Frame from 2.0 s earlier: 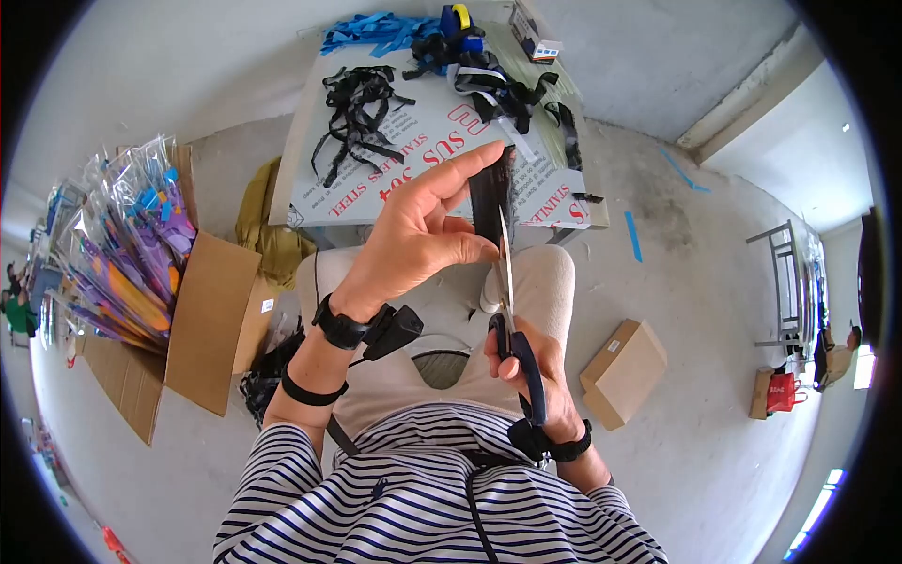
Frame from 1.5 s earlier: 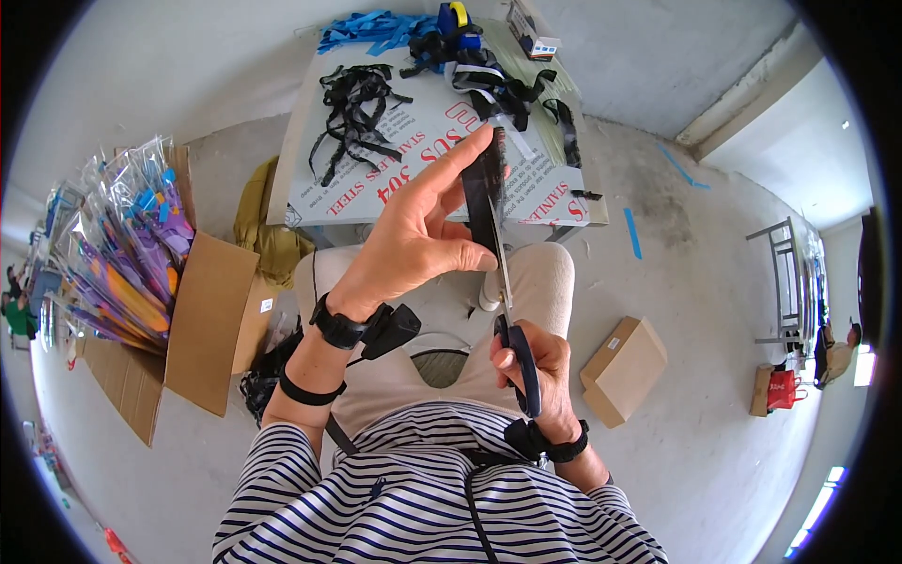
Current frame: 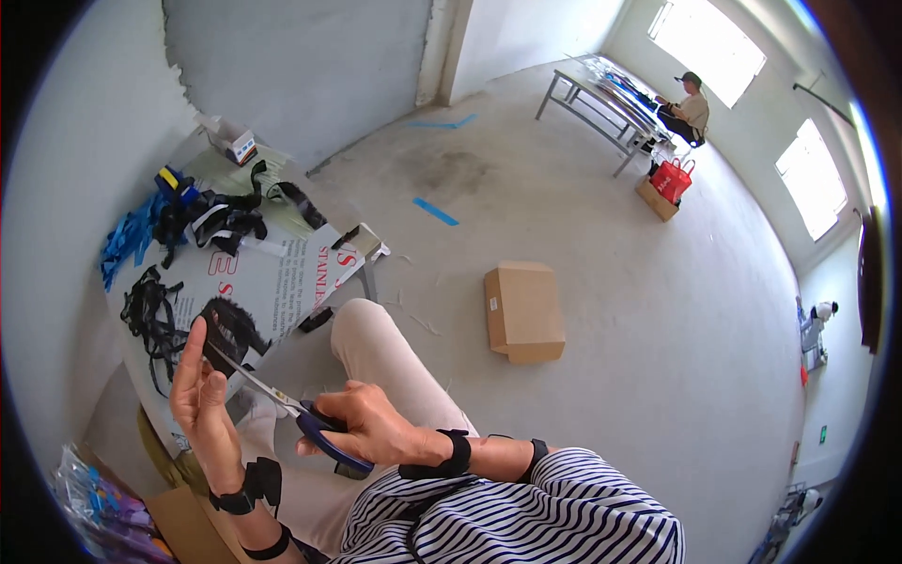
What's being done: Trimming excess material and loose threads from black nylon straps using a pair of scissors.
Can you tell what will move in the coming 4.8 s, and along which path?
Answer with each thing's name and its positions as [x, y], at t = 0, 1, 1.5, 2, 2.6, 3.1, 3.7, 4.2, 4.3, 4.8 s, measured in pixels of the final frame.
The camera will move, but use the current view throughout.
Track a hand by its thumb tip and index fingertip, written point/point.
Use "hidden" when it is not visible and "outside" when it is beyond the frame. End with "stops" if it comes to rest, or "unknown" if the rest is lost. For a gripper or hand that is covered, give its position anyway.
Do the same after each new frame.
scissors with dark blue handles: [299, 410] [297, 411] [299, 413] [310, 423] [315, 410] stops
black nylon strap: [225, 336] [234, 344] [232, 350] [232, 350] [241, 367] [240, 369] [249, 369] [235, 364] stops
left hand: [223, 377]/[193, 325] [266, 389]/[204, 312] [258, 391]/[200, 318] [243, 386]/[191, 321] [263, 400]/[199, 327] [267, 404]/[200, 332] [283, 413]/[202, 338] [258, 393]/[197, 329] [264, 397]/[198, 333] [270, 403]/[200, 334]

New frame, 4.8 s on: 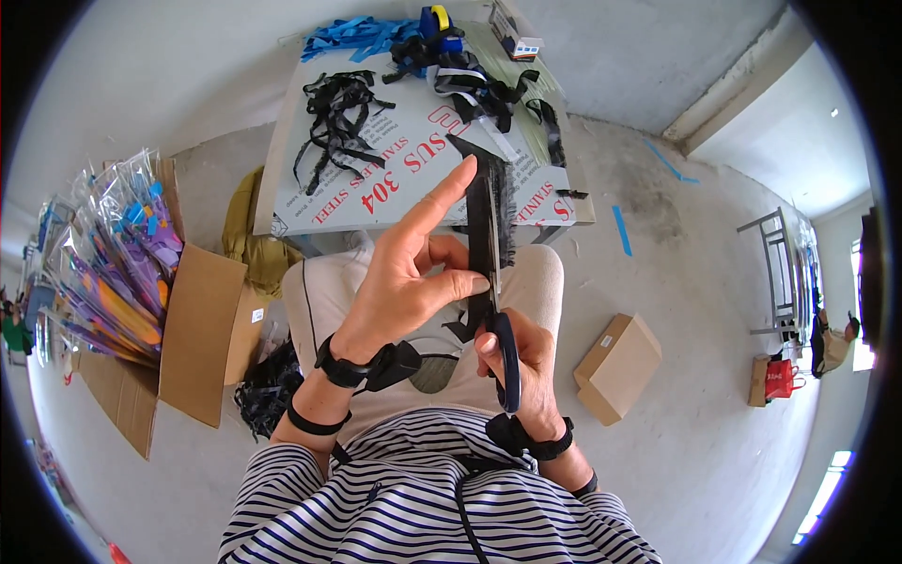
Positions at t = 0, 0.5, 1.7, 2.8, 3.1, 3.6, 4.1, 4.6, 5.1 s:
scissors with dark blue handles: [498, 313] [491, 315] [487, 315] [493, 307] [488, 310] [498, 270] [542, 293] stops
black nylon strap: [481, 228] [468, 217] [466, 231] [473, 250] [466, 256] [452, 270] [318, 38] hidden hidden
black nylon strap: hidden hidden hidden hidden hidden hidden hidden [466, 109] [483, 75]
left hand: [474, 281]/[463, 166] [467, 245]/[448, 157] [462, 253]/[459, 171] [465, 290]/[454, 183] [471, 293]/[489, 217] [460, 265]/[470, 256] [323, 56]/[322, 52] [424, 118]/[423, 115] [469, 60]/[468, 62]
right hand: [467, 339]/[481, 348] [464, 348]/[483, 353] [460, 348]/[479, 352] [463, 334]/[479, 340] [464, 340]/[476, 347] [483, 294]/[483, 316] [528, 297]/[532, 323] stops

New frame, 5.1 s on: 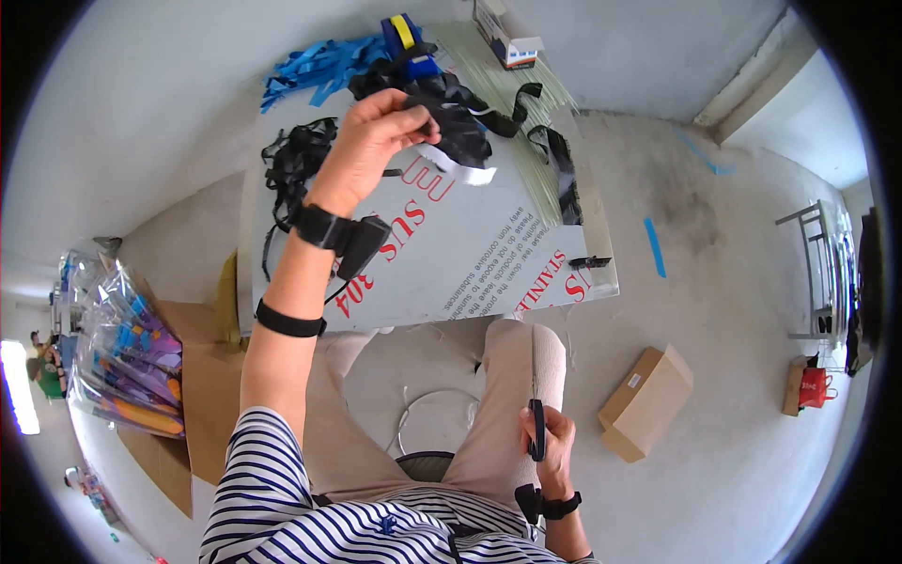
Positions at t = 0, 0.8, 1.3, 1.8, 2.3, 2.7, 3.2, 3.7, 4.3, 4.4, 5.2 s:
scissors with dark blue handles: [536, 403] [526, 411] [451, 467] [444, 475] [440, 475] [443, 473] [436, 473] [450, 465] [434, 482] stops
black nylon strap: [448, 127] [346, 228] [354, 343] [363, 380] [380, 378] [382, 382] [384, 402] [376, 397] [392, 416] [391, 416] [377, 408]
left hand: [420, 115]/[420, 116] [312, 144]/[316, 145] [354, 380]/[353, 332] [369, 424]/[357, 372] [397, 442]/[379, 371] [395, 444]/[379, 365] [398, 465]/[388, 392] [386, 463]/[382, 390] [391, 466]/[392, 387] [394, 468]/[392, 386] [378, 456]/[377, 376]
right hand: [522, 409]/[528, 434] [513, 417]/[516, 437] [421, 505]/[451, 471] [416, 516]/[449, 489] [417, 510]/[444, 492] [419, 504]/[441, 496] [414, 504]/[441, 495] [427, 494]/[447, 485] [406, 522]/[443, 494] [407, 518]/[444, 494] [412, 516]/[442, 492]

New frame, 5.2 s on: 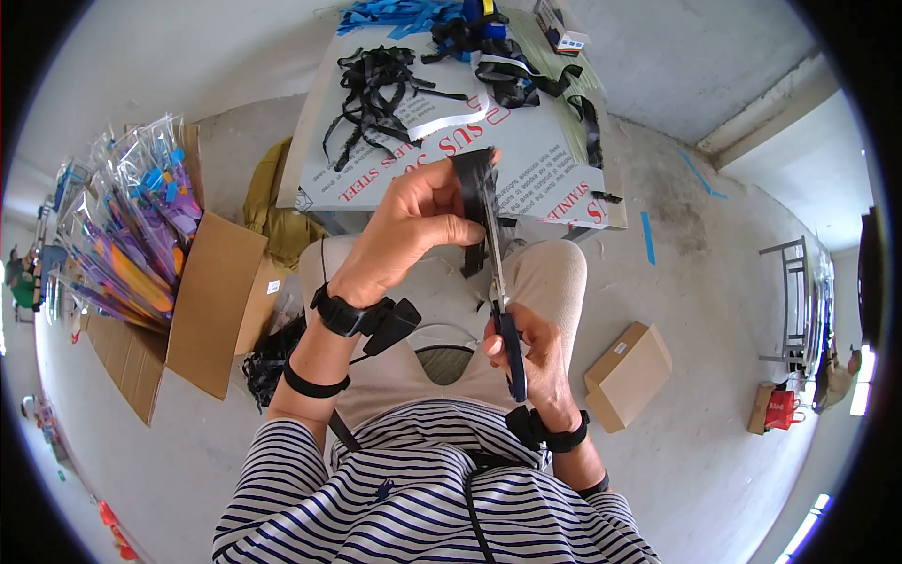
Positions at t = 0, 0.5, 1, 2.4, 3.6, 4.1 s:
black nylon strap: [475, 204] [484, 218] [474, 211] [475, 210] [480, 220] [483, 223]
left hand: [477, 236]/[493, 162] [479, 264]/[502, 172] [479, 230]/[489, 167] [481, 224]/[488, 180] [485, 229]/[496, 180] [486, 251]/[504, 190]

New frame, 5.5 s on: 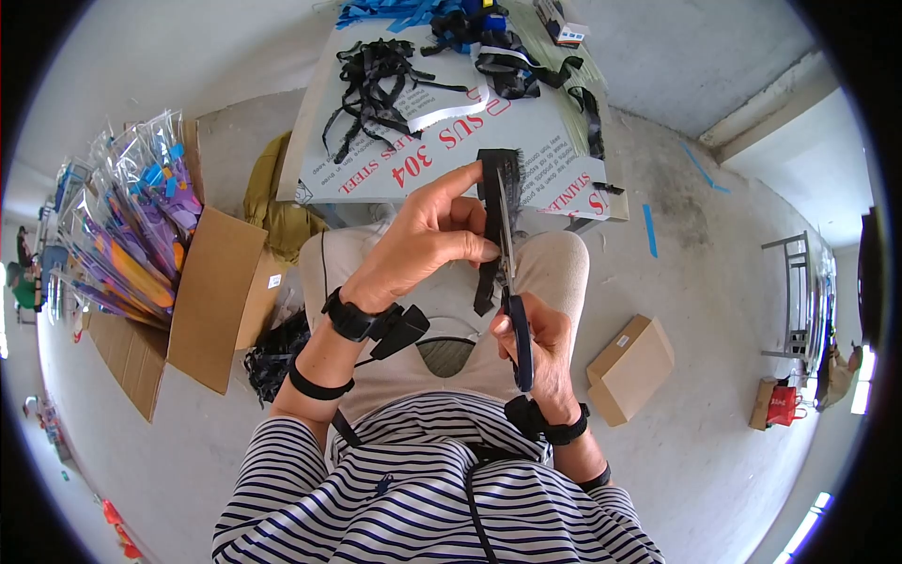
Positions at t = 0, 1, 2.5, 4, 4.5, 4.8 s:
black nylon strap: [495, 219] [494, 206] [483, 220] [486, 209] [487, 211] [476, 215]
left hand: [488, 250]/[504, 173] [491, 239]/[497, 160] [490, 235]/[502, 171] [482, 220]/[496, 163] [487, 230]/[501, 179] [468, 170]/[466, 168]

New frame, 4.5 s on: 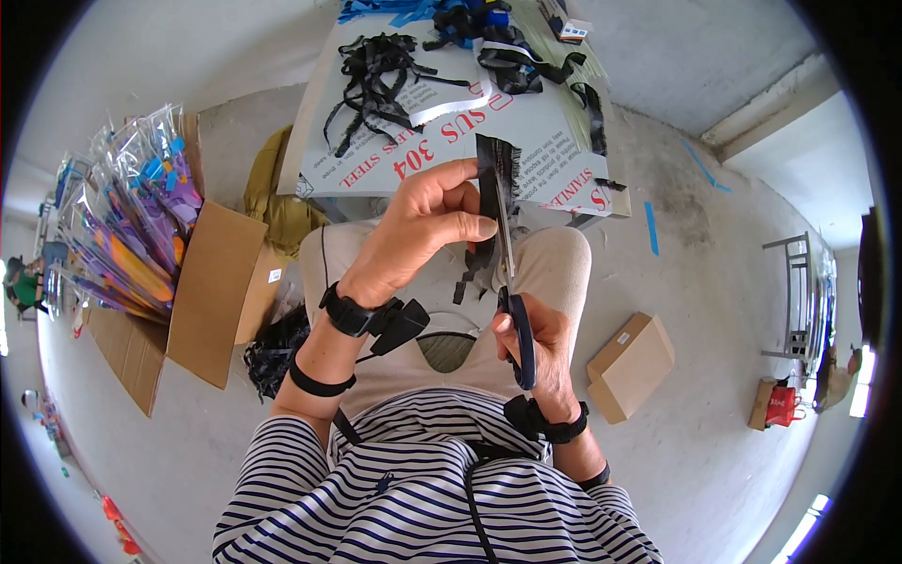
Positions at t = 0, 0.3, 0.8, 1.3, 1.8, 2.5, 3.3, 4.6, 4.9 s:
scissors with dark blue handles: [509, 289] [507, 294] [505, 296] [506, 296] [501, 294] [507, 292] [510, 288] [580, 294] [577, 288]
black nylon strap: [490, 204] [479, 208] [476, 205] [469, 206] [474, 210] [483, 205] [495, 228] [363, 37] [370, 37]
left hand: [490, 223]/[505, 172] [471, 163]/[469, 161] [468, 152]/[467, 171] [468, 146]/[486, 170] [469, 152]/[488, 175] [474, 168]/[481, 193] [489, 200]/[500, 222] outside outside
right hand: [490, 316]/[496, 329] [486, 325]/[497, 331] [485, 328]/[495, 333] [482, 327]/[496, 333] [473, 330]/[490, 334] [490, 324]/[493, 332] [493, 311]/[484, 321] [570, 291]/[565, 319] [566, 288]/[562, 314]

